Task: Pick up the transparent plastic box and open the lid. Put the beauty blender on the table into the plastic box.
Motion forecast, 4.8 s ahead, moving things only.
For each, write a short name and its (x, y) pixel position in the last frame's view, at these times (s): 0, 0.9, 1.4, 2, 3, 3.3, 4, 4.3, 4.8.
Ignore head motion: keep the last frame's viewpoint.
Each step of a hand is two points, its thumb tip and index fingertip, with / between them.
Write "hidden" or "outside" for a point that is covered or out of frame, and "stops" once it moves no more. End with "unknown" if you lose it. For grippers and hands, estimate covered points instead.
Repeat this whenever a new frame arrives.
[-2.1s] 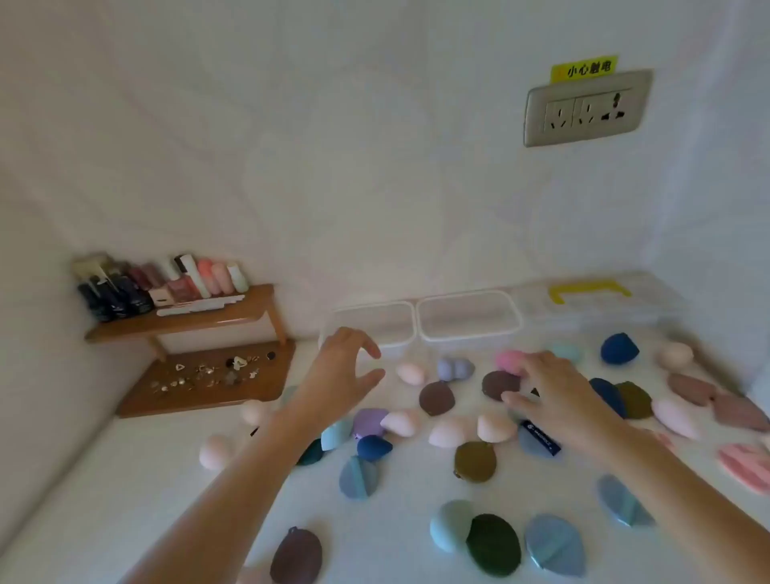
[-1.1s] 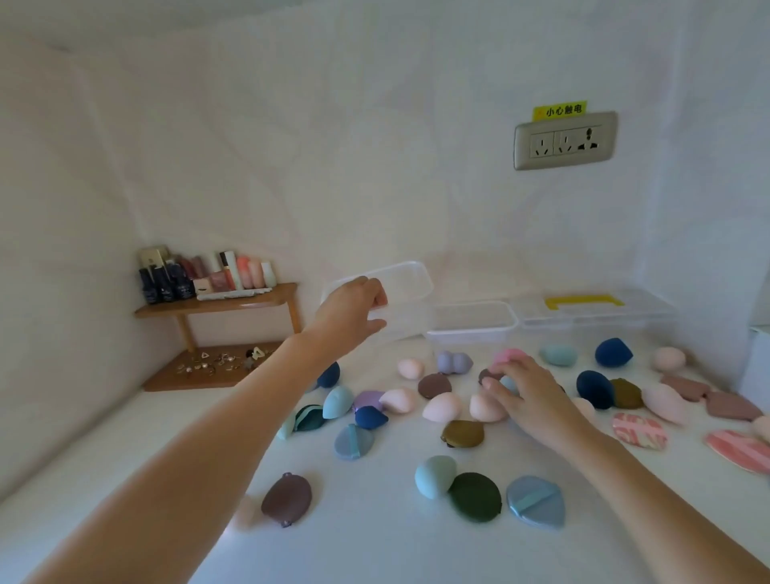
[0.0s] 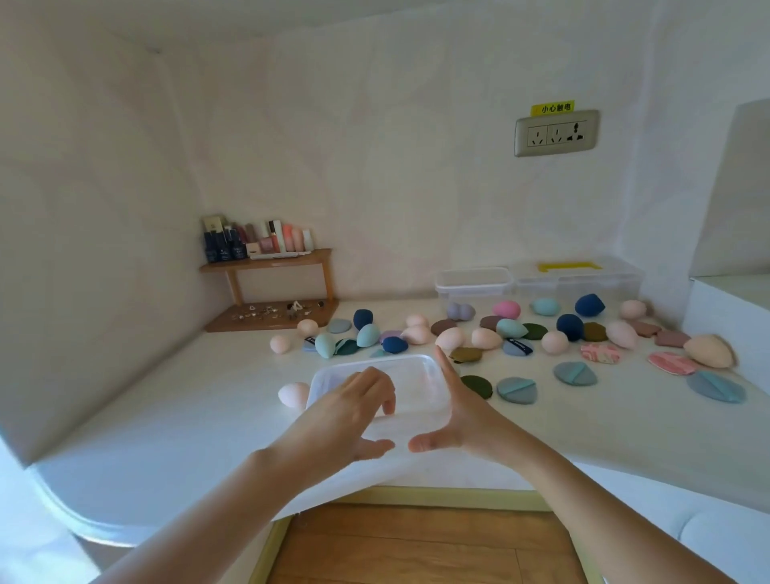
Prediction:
transparent plastic box with hinged lid: (380, 397) (380, 396) (378, 395) (381, 398) (375, 392) (379, 385) (362, 386) (365, 387) (354, 379)
mint green beauty blender: (447, 371) (447, 371) hidden hidden hidden hidden (450, 378) (445, 373) (436, 330)
left hand: (404, 437)/(397, 403) (379, 449)/(395, 408) (396, 429)/(402, 376) (405, 408)/(418, 374) (322, 328)/(333, 350) (330, 336)/(334, 346) (299, 320)/(311, 328) (292, 322)/(305, 337) (277, 328)/(288, 342)
right hand: (407, 443)/(433, 342) (405, 441)/(405, 367) (400, 439)/(403, 366) (402, 440)/(401, 359) (412, 435)/(413, 361) (408, 432)/(407, 352) (451, 397)/(431, 371) (438, 382)/(435, 356) (414, 341)/(433, 327)

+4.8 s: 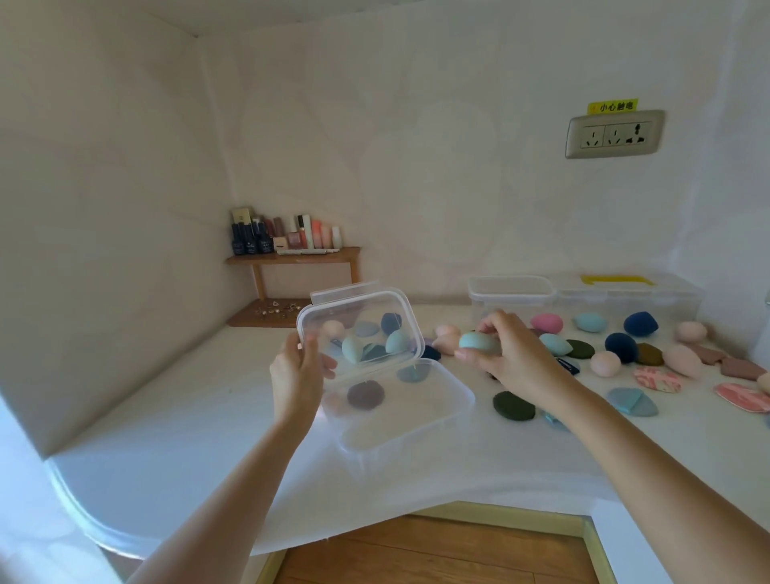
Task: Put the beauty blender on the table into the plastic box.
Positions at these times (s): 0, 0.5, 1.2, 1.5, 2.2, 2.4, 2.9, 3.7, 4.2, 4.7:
transparent plastic box with hinged lid: (387, 391) (380, 393) (359, 387) (367, 383) (366, 383) (367, 384) (365, 382) (367, 389) (364, 398) (360, 395)
mint green beauty blender: (478, 343) (370, 421) (337, 412) (324, 409) (325, 409) (325, 412) (324, 416) (327, 404) (319, 415) (316, 411)
mint green beauty blender: (397, 343) (397, 343) (397, 343) (397, 343) (408, 339) (421, 298) (343, 419) (333, 426) (320, 438) (314, 443)
left hand: (308, 331)/(319, 347) (330, 372)/(334, 368) (327, 401)/(336, 377) (329, 396)/(321, 365) (324, 398)/(320, 364) (327, 399)/(322, 365) (334, 398)/(325, 369) (331, 428)/(358, 390) (316, 429)/(327, 387) (305, 427)/(318, 382)
right hand: (456, 355)/(477, 340) (370, 424)/(365, 402) (341, 385)/(312, 385) (401, 291)/(401, 304) (402, 342)/(406, 344) (418, 302)/(421, 292) (345, 425)/(340, 408) (344, 436)/(334, 414) (415, 323)/(397, 323) (367, 357)/(349, 342)

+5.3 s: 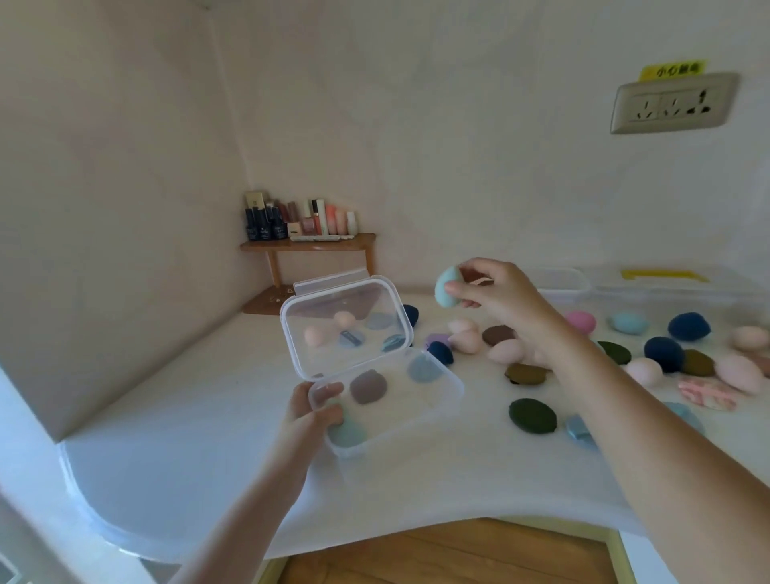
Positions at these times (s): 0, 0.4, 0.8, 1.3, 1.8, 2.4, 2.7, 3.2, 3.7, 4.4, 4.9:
transparent plastic box with hinged lid: (375, 385) (392, 388) (432, 398) (441, 399) (452, 384) (448, 380) (449, 370) (444, 360) (437, 356) (434, 353) (426, 355)
mint green beauty blender: (340, 417) hidden hidden hidden (418, 377) hidden hidden hidden hidden hidden hidden
mint green beauty blender: (346, 434) (385, 421) (392, 423) (404, 410) (416, 397) hidden hidden hidden hidden hidden hidden
mint green beauty blender: (448, 288) (408, 412) (407, 431) (410, 432) (418, 423) (406, 405) (405, 408) (414, 397) (417, 398) (405, 390) hidden
pale pink beauty blender: (505, 352) (505, 352) (505, 352) (505, 352) (505, 352) (505, 352) (507, 350) (510, 347) (437, 343) (427, 351) (419, 357)
left hand: (344, 419)/(346, 385) (384, 405)/(366, 387) (405, 404)/(382, 376) (404, 400)/(388, 376) (402, 374)/(399, 364) (434, 406)/(425, 390) (436, 410)/(421, 397) (443, 407)/(423, 395) (444, 403)/(421, 393) (428, 373)/(427, 384) (422, 363)/(420, 384)
right hand: (445, 285)/(447, 278) (402, 423)/(397, 404) (414, 442)/(402, 430) (418, 455)/(420, 424) (415, 450)/(414, 400) (420, 405)/(421, 407) (479, 317)/(482, 322) (501, 349)/(499, 333) (434, 347)/(429, 336) (422, 356)/(424, 356) (526, 315)/(516, 316)

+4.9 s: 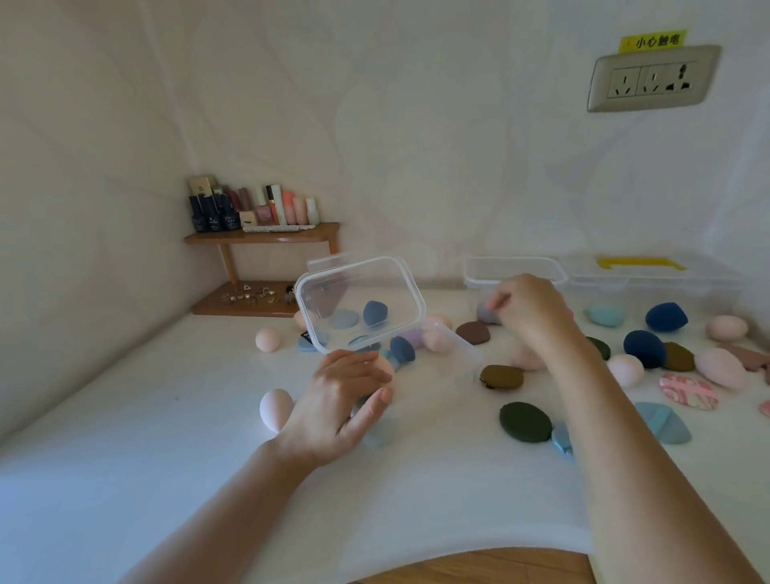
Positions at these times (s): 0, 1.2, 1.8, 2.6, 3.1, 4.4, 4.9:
peach beauty blender: (526, 356) (397, 380) (386, 379) (385, 382) hidden hidden hidden
light pink beauty blender: (278, 411) (278, 411) (278, 411) (293, 353) (395, 367) (388, 398) (389, 403)
left hand: (385, 374)/(385, 395) (389, 378)/(388, 396) (364, 363)/(375, 379) (306, 358)/(286, 338) (393, 371)/(395, 356) (392, 397)/(383, 381) (388, 406)/(387, 381)
right hand: (501, 311)/(490, 312) (395, 393)/(394, 386) (395, 392)/(402, 381) (401, 381)/(390, 385) (412, 386)/(414, 388) (419, 367)/(377, 381) (399, 381)/(396, 396)

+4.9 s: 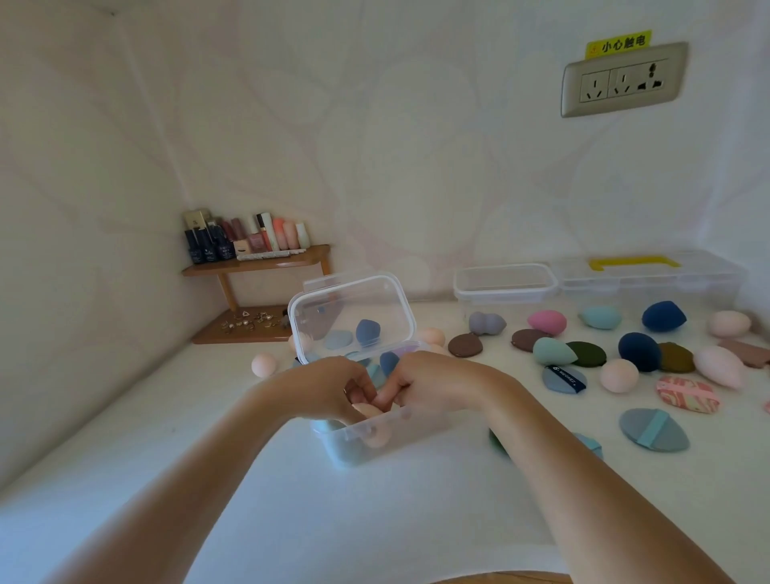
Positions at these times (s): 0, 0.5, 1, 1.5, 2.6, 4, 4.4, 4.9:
transparent plastic box with hinged lid: (373, 383) (380, 395) (423, 390) (427, 389) (435, 396) (428, 377) (439, 370) (428, 376)
light pink beauty blender: (372, 425) (392, 447) (450, 449) (454, 451) (460, 459) (428, 419) (430, 411) (425, 419)
dark navy beauty blender: (639, 352) (639, 352) (635, 350) (631, 348) (452, 394) (447, 379) (453, 374) (448, 381)
navy slant-cut beauty blender: (368, 332) (368, 332) (368, 332) (368, 332) (368, 332) (368, 332) (364, 332) (332, 284)
left hand: (374, 428)/(374, 402) (408, 415)/(401, 416) (452, 415)/(438, 423) (460, 420)/(443, 422) (473, 409)/(443, 370) (265, 303)/(272, 310) (364, 324)/(352, 311) (336, 285)/(322, 270)
right hand: (383, 402)/(381, 418) (426, 396)/(387, 427) (625, 332)/(599, 308) (634, 351)/(643, 333) (464, 378)/(450, 365) (445, 374)/(445, 359) (454, 371)/(455, 356) (438, 369)/(448, 360)

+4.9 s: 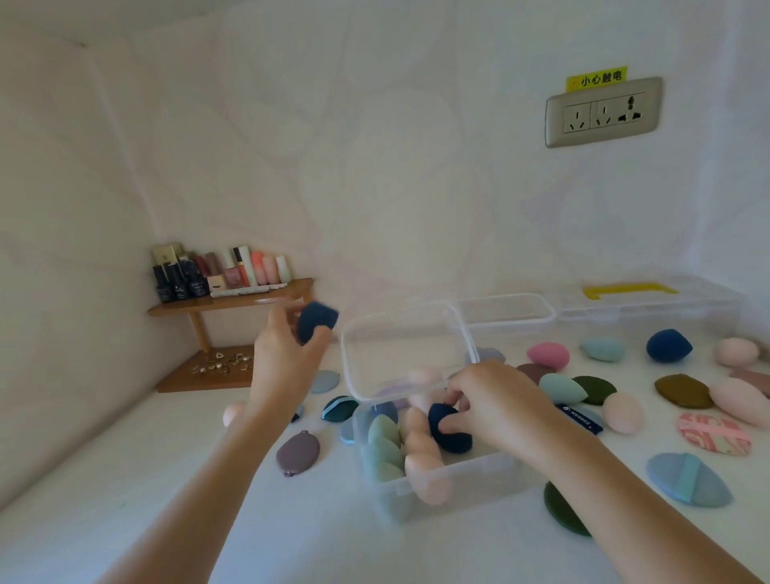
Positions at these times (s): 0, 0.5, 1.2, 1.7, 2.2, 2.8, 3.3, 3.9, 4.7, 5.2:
transparent plastic box with hinged lid: (427, 424) (424, 426) (429, 422) (452, 408) (464, 410) (449, 412) (456, 398) (455, 397) (445, 399) (445, 403)
mint green beauty blender: (383, 432) hidden hidden (405, 411) (414, 415) (406, 420) hidden hidden hidden hidden
mint green beauty blender: (384, 454) (376, 460) (391, 442) (401, 430) (413, 435) (404, 437) hidden hidden hidden hidden
mint green beauty blender: (393, 484) (388, 485) (395, 497) (401, 459) (416, 466) (408, 466) hidden hidden hidden hidden
pale pink beauty blender: (416, 423) hidden hidden (436, 407) (446, 411) (433, 408) hidden hidden hidden hidden
peach beauty blender: (421, 446) (416, 446) (430, 435) (438, 429) (450, 431) (435, 431) hidden hidden hidden hidden
light pink beauty blender: (428, 478) (424, 480) (430, 480) (438, 457) (454, 461) (443, 459) (466, 458) (467, 458) (461, 458) (456, 463)
dark navy beauty blender: (450, 429) (454, 438) (438, 417) (463, 411) (474, 408) (456, 403) (488, 402) (488, 400) hidden hidden
navy slant-cut beauty blender: (316, 321) (438, 406) (452, 438) (472, 438) (485, 438) (467, 432) (490, 428) (492, 426) hidden hidden
dark blue beauty blender: (669, 346) (669, 346) (669, 346) (669, 346) (669, 346) (669, 346) (659, 345) (595, 304) (475, 402) (470, 412)
left hand: (321, 322)/(305, 307) (438, 372)/(423, 410) (433, 433)/(447, 420) (343, 386)/(357, 376) (384, 416)/(388, 394) (403, 375)/(423, 373) (482, 409)/(496, 431) (478, 406)/(499, 423) (463, 407)/(475, 415) (455, 413)/(482, 417)
right hand: (439, 415)/(448, 404) (423, 434)/(445, 371) (455, 444)/(468, 448) (488, 426)/(487, 439) (497, 431)/(501, 443) (475, 437)/(463, 421) (675, 348)/(647, 323) (589, 302)/(586, 283) (475, 433)/(498, 412) (489, 451)/(482, 432)

